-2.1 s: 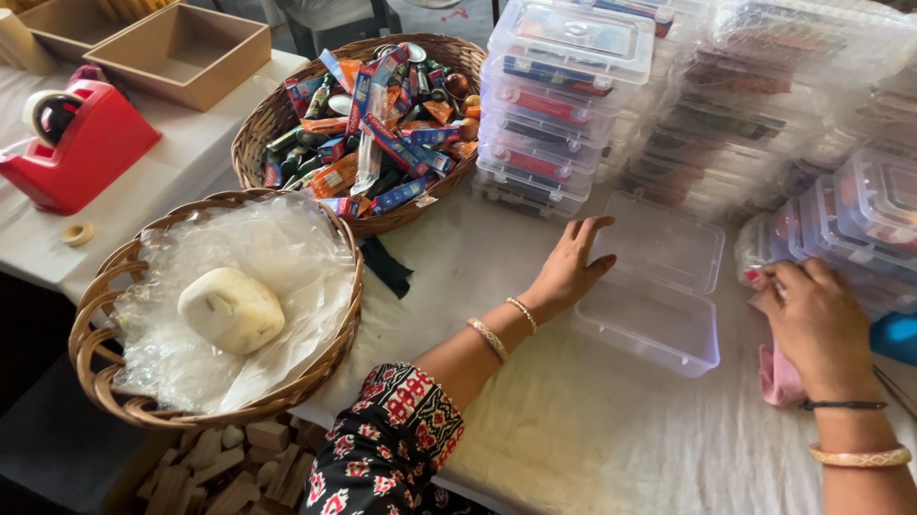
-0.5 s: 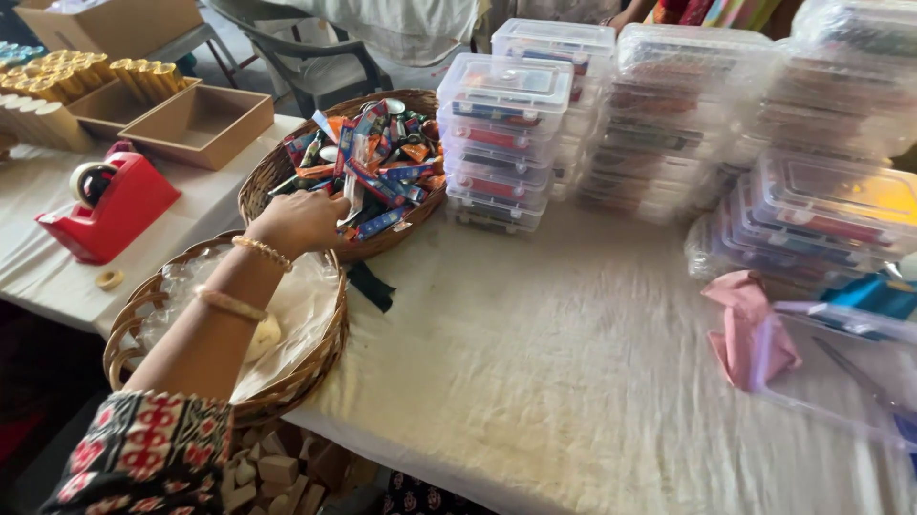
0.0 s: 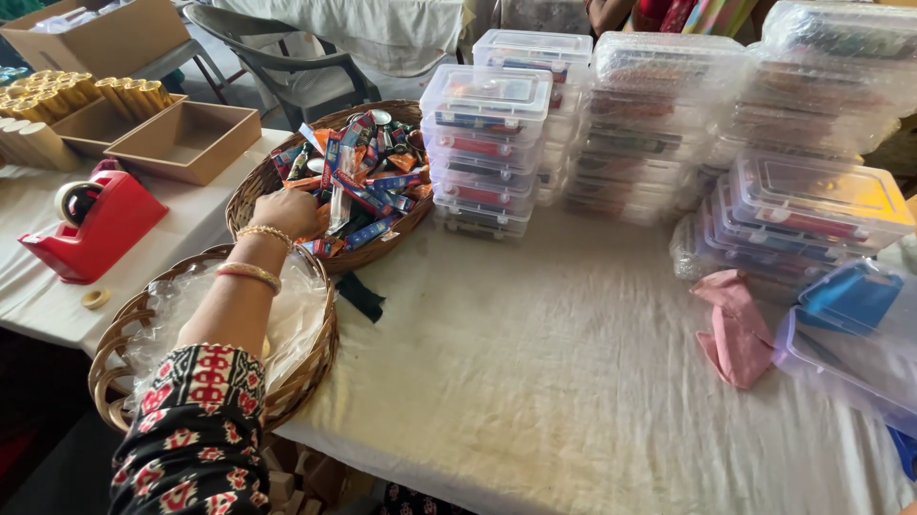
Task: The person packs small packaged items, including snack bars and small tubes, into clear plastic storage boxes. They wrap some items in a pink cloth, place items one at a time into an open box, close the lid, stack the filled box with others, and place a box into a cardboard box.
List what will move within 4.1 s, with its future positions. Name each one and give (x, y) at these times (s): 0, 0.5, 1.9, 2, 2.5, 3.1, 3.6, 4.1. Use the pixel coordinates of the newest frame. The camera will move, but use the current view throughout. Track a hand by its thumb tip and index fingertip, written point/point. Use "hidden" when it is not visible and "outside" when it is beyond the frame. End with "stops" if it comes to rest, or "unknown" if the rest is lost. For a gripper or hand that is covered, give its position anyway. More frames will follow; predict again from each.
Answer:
pink cloth: (732, 329) (732, 329) (682, 325) (671, 334) (656, 312) (635, 292) (619, 340) (640, 345)
orange packet: (508, 306) (508, 306) (508, 306) (508, 306) (505, 328) (630, 346) (554, 273) (464, 288)
left hand: (321, 222)/(311, 218) (333, 212)/(307, 191) (448, 250)/(443, 232) (492, 295)/(500, 267) (519, 334)/(517, 311) (622, 311)/(629, 293) (554, 258)/(549, 249) (456, 190)/(458, 190)

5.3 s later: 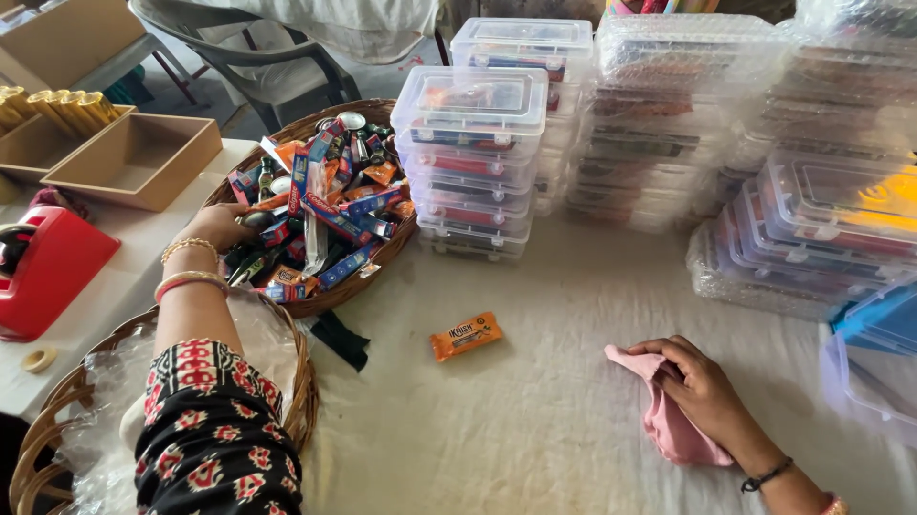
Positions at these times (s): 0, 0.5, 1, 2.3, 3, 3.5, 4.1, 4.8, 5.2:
pink cloth: (665, 409) (682, 444) (732, 506) (725, 407) (672, 387) (650, 371) (666, 383) outside (636, 431)
small dark green bottle: (255, 220) (159, 217) hidden (631, 334) (527, 314) (497, 350) stops
small round white container: hidden (208, 191) (437, 280) (440, 296) stops
blue and red Colgate toothpaste box: (337, 220) (337, 220) (337, 220) (337, 220) (337, 220) (337, 220) (324, 212) (500, 290) (622, 343)
left hand: (262, 238)/(257, 216) (227, 204)/(194, 204) (426, 292)/(425, 267) (592, 325)/(608, 298) (520, 289)/(522, 280) (425, 235)/(416, 231) (363, 232)/(356, 225) (619, 360)/(614, 328) (605, 346)/(596, 311)
right hand: (655, 373)/(633, 353) (648, 371)/(629, 350) (647, 368)/(634, 349) (716, 310)/(677, 320) (683, 336)/(687, 306) (669, 361)/(667, 320) (674, 360)/(674, 322) (626, 388)/(629, 352) (666, 367)/(675, 341)

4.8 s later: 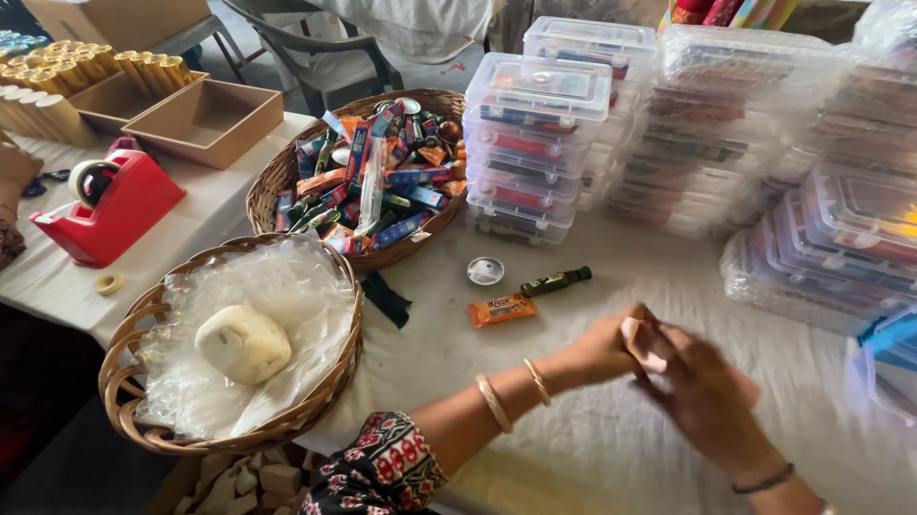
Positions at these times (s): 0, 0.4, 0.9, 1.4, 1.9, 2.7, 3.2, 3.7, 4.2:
pink cloth: (648, 348) (702, 344) (732, 317) (734, 321) (742, 311) (774, 360) stops
blue and red Colgate toothpaste box: (540, 267) (652, 330) (568, 293) (563, 266) (540, 269) stops
small clear plastic bag: hidden hidden hidden hidden hidden hidden (269, 277) (215, 219) (239, 219)
smooth white stone: (244, 343) (244, 343) (244, 343) (244, 343) (244, 343) (244, 343) (244, 343) (243, 342) (261, 327)
left hand: (645, 348)/(644, 319) (635, 331)/(629, 298) (550, 299)/(545, 284) (547, 287)/(543, 263) (599, 361)/(592, 343) (247, 282)/(240, 272) (241, 272)/(226, 269) (158, 233)/(150, 235) (143, 248)/(126, 251)
right hand: (653, 368)/(662, 331) (691, 362)/(702, 337) (725, 355)/(728, 321) (747, 358)/(735, 330) (764, 338)/(755, 314) (718, 331)/(724, 312) (331, 341)/(321, 318) (256, 383)/(215, 320) (324, 257)/(350, 196)

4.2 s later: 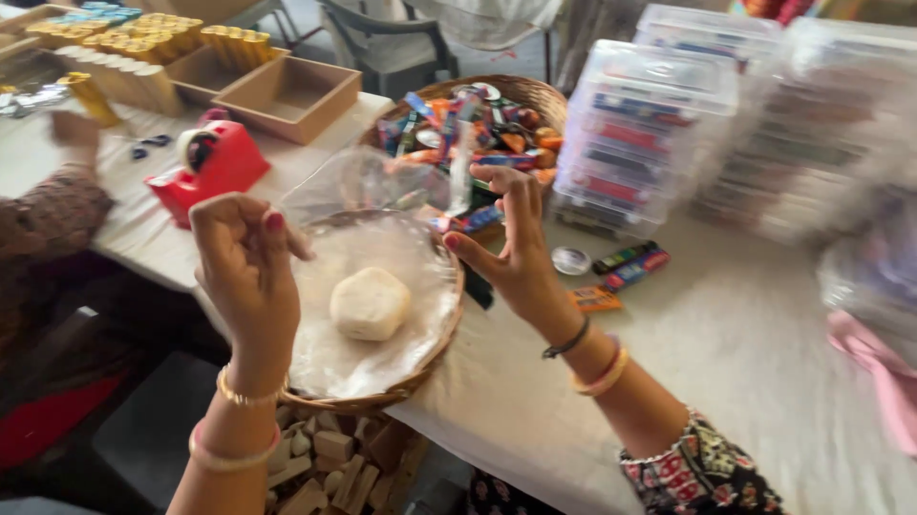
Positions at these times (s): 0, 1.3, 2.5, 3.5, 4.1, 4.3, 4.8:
small clear plastic bag: (370, 193) (609, 307) (664, 285) (658, 295) (660, 305) (663, 303) (675, 311)
left hand: (280, 215)/(265, 216) (608, 257)/(620, 241) (625, 264)/(626, 246) (613, 264)/(618, 255) (616, 268)/(620, 261) (615, 272)/(615, 256) (660, 341)/(666, 280)
right hand: (444, 237)/(474, 178) (659, 278)/(653, 254) (707, 317)/(718, 288) (709, 312)/(718, 313) (711, 312)/(729, 307) stops

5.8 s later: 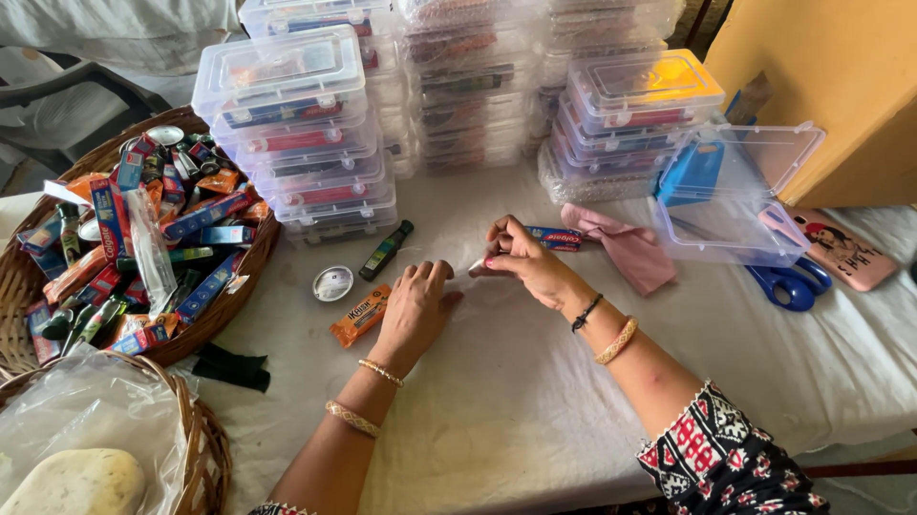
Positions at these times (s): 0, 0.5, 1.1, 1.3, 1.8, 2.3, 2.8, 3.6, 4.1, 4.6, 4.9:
blue and red Colgate toothpaste box: (553, 237) (538, 227) (547, 247) (542, 243) (537, 258) (549, 205) (521, 211) (503, 254) (478, 268) (466, 275) (479, 267)
small clear plastic bag: (464, 272) (471, 266) (469, 272) (466, 271) (468, 272) (466, 252) (468, 252) (475, 260) (463, 259) (462, 271) (473, 270)
left hand: (462, 297)/(448, 273) (453, 281)/(442, 278) (452, 279)/(443, 279) (454, 281)/(444, 278) (453, 280)/(447, 278) (448, 271)/(442, 266) (449, 270)/(446, 262) (446, 280)/(439, 275) (463, 295)/(452, 263) (467, 292)/(455, 257) (431, 270)/(429, 249)
right hand: (490, 259)/(491, 238) (553, 241)/(556, 220) (558, 261)/(552, 235) (550, 261)/(543, 234) (548, 270)/(540, 244) (545, 223)/(546, 199) (502, 238)/(509, 229) (522, 248)/(517, 237) (506, 261)/(503, 241) (477, 283)/(485, 267) (510, 250)/(518, 245)

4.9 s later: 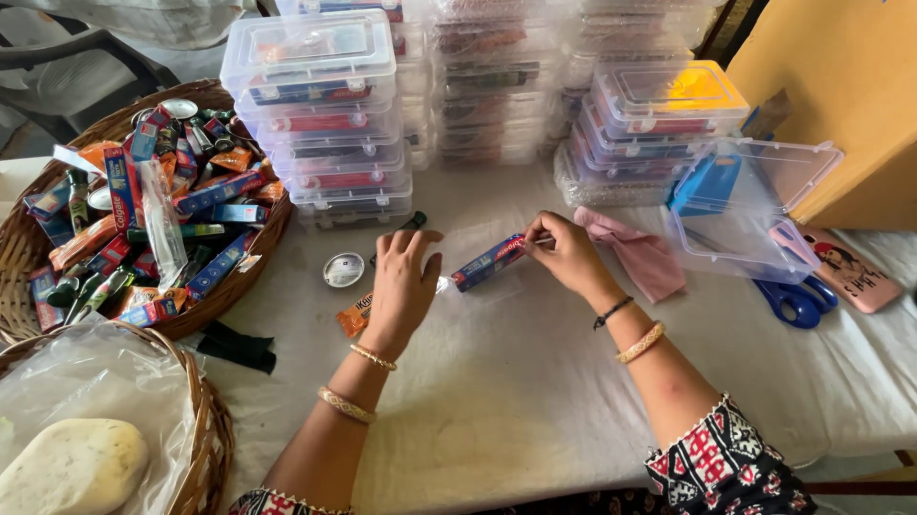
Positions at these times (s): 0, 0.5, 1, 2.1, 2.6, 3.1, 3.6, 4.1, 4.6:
small dark green bottle: (410, 226) (410, 226) (410, 226) (410, 226) (403, 232) (477, 254) (549, 252) (476, 267) (448, 281)
small round white container: (342, 269) (342, 269) (342, 269) (342, 269) (342, 269) (342, 269) (342, 269) (353, 268) (373, 243)
blue and red Colgate toothpaste box: (489, 262) (475, 275) (466, 282) (465, 301) stops
small clear plastic bag: (480, 265) (470, 269) (463, 272) (465, 281) stops
left hand: (441, 262)/(440, 240) (448, 269)/(440, 245) (428, 262)/(432, 246) (425, 264)/(430, 248) (394, 260)/(390, 235) (444, 259)/(454, 242) (423, 268)/(420, 254) (358, 269)/(344, 251) (376, 263)/(364, 224)
right hand: (520, 248)/(527, 243) (496, 266)/(504, 257) (486, 291)/(479, 263) (482, 308)/(465, 291) (513, 264)/(507, 264) (504, 247)/(496, 224) (564, 218)/(568, 213) (521, 236)/(513, 240) (519, 225)/(515, 222)

